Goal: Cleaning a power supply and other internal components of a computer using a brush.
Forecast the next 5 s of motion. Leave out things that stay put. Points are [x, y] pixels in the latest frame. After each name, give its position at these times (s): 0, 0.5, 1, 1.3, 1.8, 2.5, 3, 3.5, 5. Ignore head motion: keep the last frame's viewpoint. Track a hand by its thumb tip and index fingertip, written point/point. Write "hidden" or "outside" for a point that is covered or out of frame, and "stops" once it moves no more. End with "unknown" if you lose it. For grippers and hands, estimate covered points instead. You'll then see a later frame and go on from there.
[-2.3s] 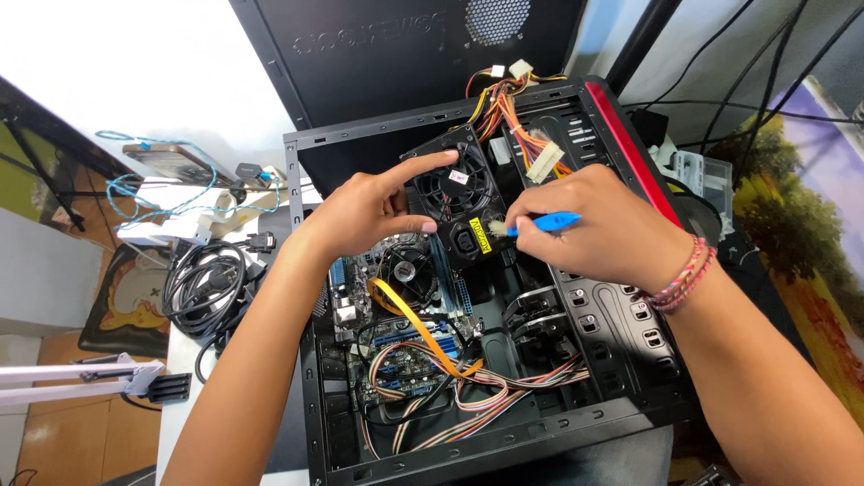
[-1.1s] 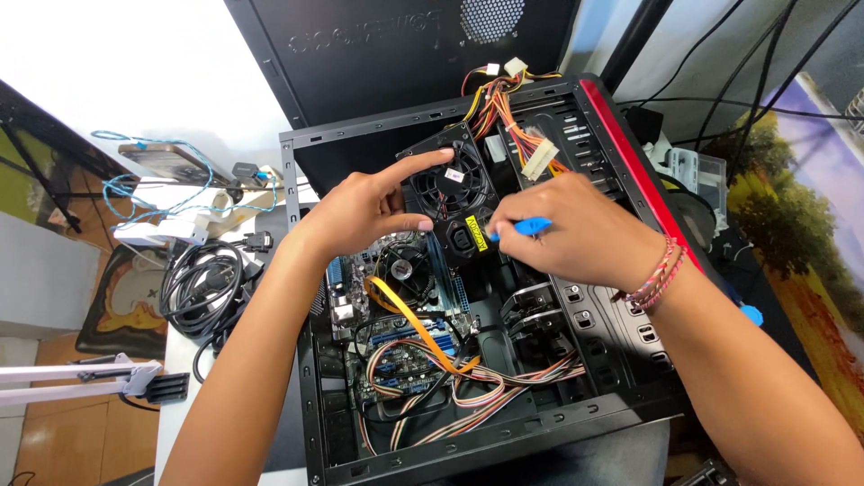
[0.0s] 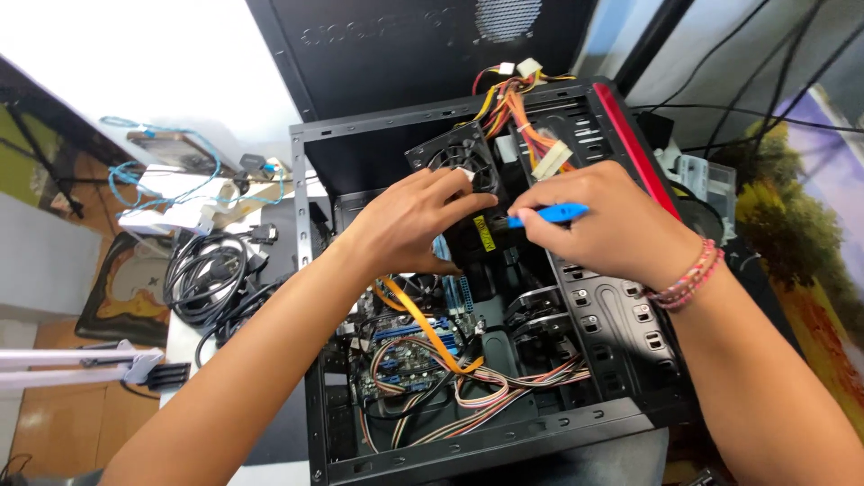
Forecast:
blue-handled brush: [544, 216] [551, 211] [526, 220] [528, 226] [537, 219] [529, 231] [506, 240] [507, 236] [564, 190]
left hand: [452, 277]/[493, 199] [452, 274]/[443, 211] [452, 275]/[442, 215] stops
right hand: [521, 221]/[514, 216] [532, 209]/[528, 215] [515, 220]/[507, 215] [512, 229]/[507, 226] [518, 221]/[513, 221] [505, 233]/[498, 230] [489, 241]/[483, 232] [491, 235]/[488, 226] [549, 181]/[542, 176]

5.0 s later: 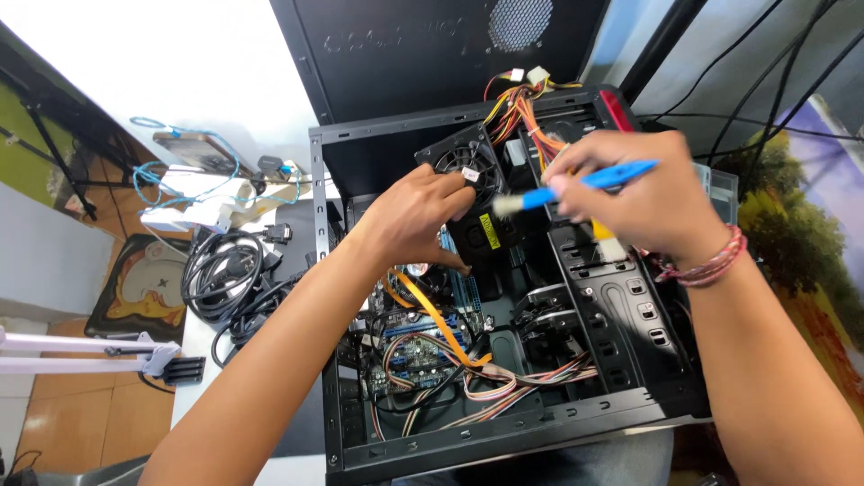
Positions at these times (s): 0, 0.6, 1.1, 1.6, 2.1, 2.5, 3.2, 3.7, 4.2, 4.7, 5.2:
blue-handled brush: [574, 186] [625, 153] [593, 169] stops
yellow-handled brush: [602, 232] [602, 232] [602, 232] [594, 202] [604, 184] [569, 124] [494, 229] [505, 228] [507, 229] [511, 232] [508, 225]
left hand: [461, 278]/[451, 218] [464, 268]/[454, 228] [463, 269]/[454, 224] [464, 269]/[457, 223] [461, 267]/[457, 219] [454, 259]/[452, 209] [456, 258]/[438, 207] [455, 251]/[420, 213] [457, 245]/[429, 211] [463, 226]/[416, 182] [460, 224]/[465, 131]
right hand: [558, 181]/[551, 177] [589, 208]/[601, 189] [590, 209]/[622, 216] [593, 237]/[616, 210] [601, 207]/[631, 209] [563, 176]/[562, 169] [488, 239]/[480, 227] [499, 249]/[490, 239] [503, 249]/[491, 235] stops

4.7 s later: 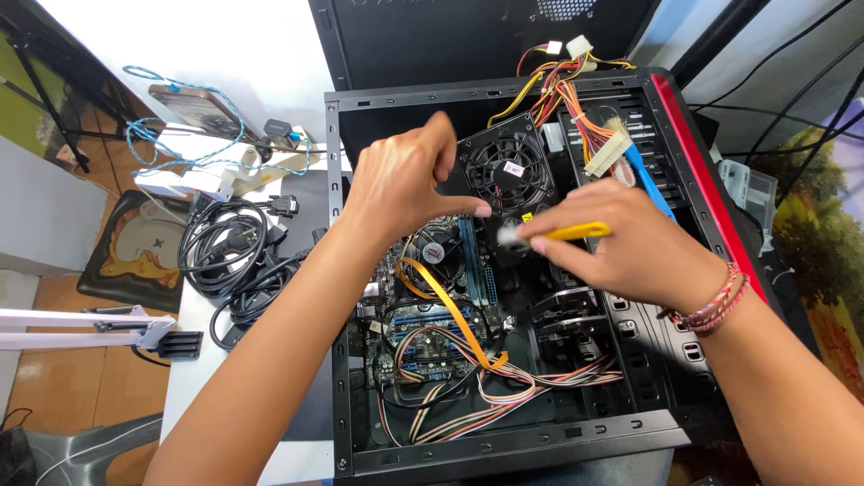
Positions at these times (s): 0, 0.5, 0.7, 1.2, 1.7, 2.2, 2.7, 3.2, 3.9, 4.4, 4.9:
yellow-handled brush: [556, 234] [559, 227] [556, 225] [548, 228] [544, 234] [554, 220] [544, 225] [546, 234] [589, 205] [578, 209] [576, 210]
left hand: [487, 214]/[439, 162] [484, 213]/[501, 110] [483, 211]/[500, 108] [483, 211]/[500, 107] [483, 214]/[502, 108] [484, 214]/[506, 109] [481, 213]/[499, 108] stops
right hand: [537, 250]/[523, 237] [539, 246]/[522, 231] [538, 237]/[525, 224] [528, 237]/[519, 225] [527, 249]/[518, 239] [539, 232]/[535, 222] [532, 237]/[531, 226] [529, 248]/[532, 237] [570, 214]/[561, 203] [557, 219]/[555, 211] [555, 221]/[549, 212]

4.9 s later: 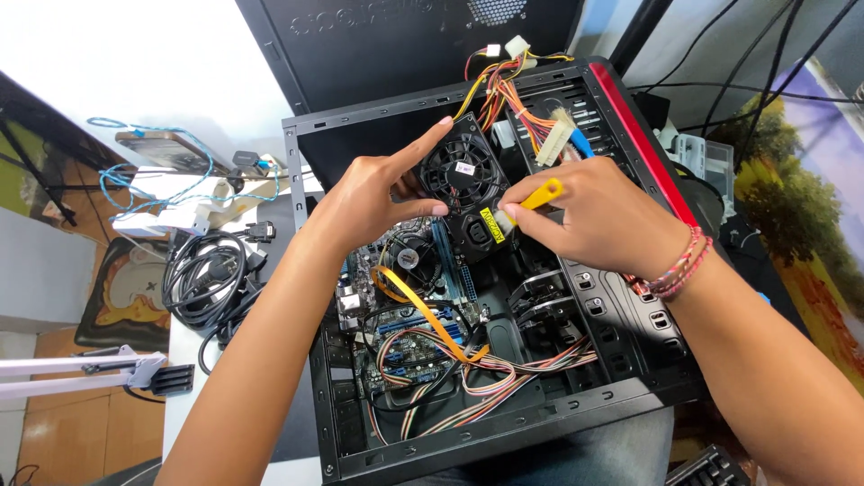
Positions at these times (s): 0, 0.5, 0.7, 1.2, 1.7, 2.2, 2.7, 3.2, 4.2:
yellow-handled brush: [531, 203] [533, 197] [543, 197] [538, 220] [543, 201] [512, 228] [512, 238] [484, 257] [614, 109]
right hand: [511, 216]/[506, 208] [511, 206]/[502, 197] [518, 210]/[510, 198] [526, 236]/[522, 226] [521, 213]/[513, 205] [497, 236]/[492, 231] [501, 255]/[492, 251] [473, 272]/[460, 265] [607, 135]/[604, 80]

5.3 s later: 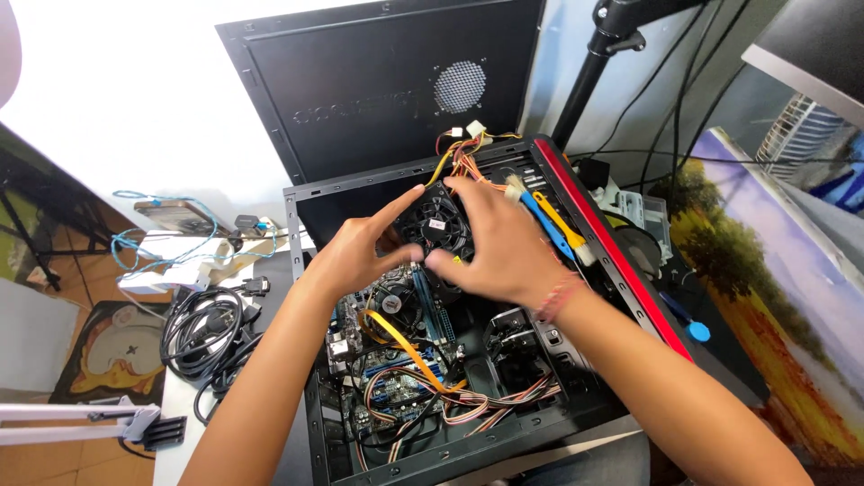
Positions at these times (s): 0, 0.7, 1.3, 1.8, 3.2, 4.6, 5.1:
black power supply unit: [439, 239] [427, 229] [439, 203] [437, 193] [454, 191] [402, 220] [390, 225]
left hand: [423, 258]/[417, 183] [394, 208]/[400, 174] [394, 216]/[377, 178] [411, 257]/[404, 242] [410, 261]/[399, 224] [439, 287]/[289, 176] [437, 289]/[303, 185]
right hand: [433, 257]/[452, 178] [411, 261]/[421, 177] [436, 249]/[457, 158] [438, 248]/[475, 154] [471, 229]/[512, 122] [425, 287]/[443, 195] [414, 305]/[422, 211]

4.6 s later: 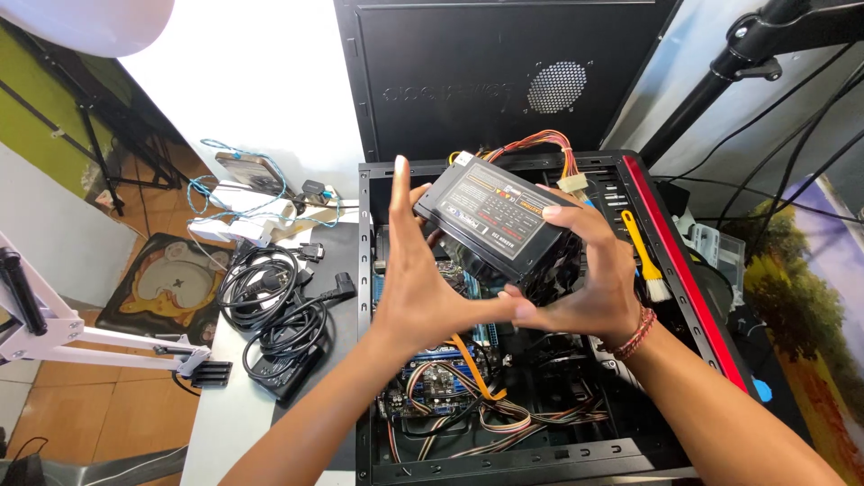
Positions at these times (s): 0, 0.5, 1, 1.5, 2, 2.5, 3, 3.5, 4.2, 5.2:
black power supply unit: [499, 227] [484, 229] [467, 228] [467, 227] [485, 232] [514, 249] [520, 262] [524, 276] stops
yellow-handled brush: [644, 255] [644, 255] [644, 255] [644, 255] [644, 255] [644, 255] [649, 263] [634, 233] [621, 225] [667, 231]
left hand: [527, 303]/[394, 161] [517, 302]/[403, 173] [489, 299]/[395, 157] [477, 291]/[394, 151] [482, 311]/[422, 153] [486, 326]/[477, 164] [476, 335]/[501, 188] [480, 340]/[513, 219] [481, 347]/[500, 213] [474, 345]/[496, 208]
right hand: [503, 296]/[553, 211] [487, 312]/[527, 223] [567, 263]/[553, 175] [544, 303]/[526, 184] [521, 324]/[514, 182] [533, 336]/[548, 169] [637, 258]/[653, 247] [628, 253]/[648, 249] [635, 244]/[642, 231] [685, 227]/[686, 210]

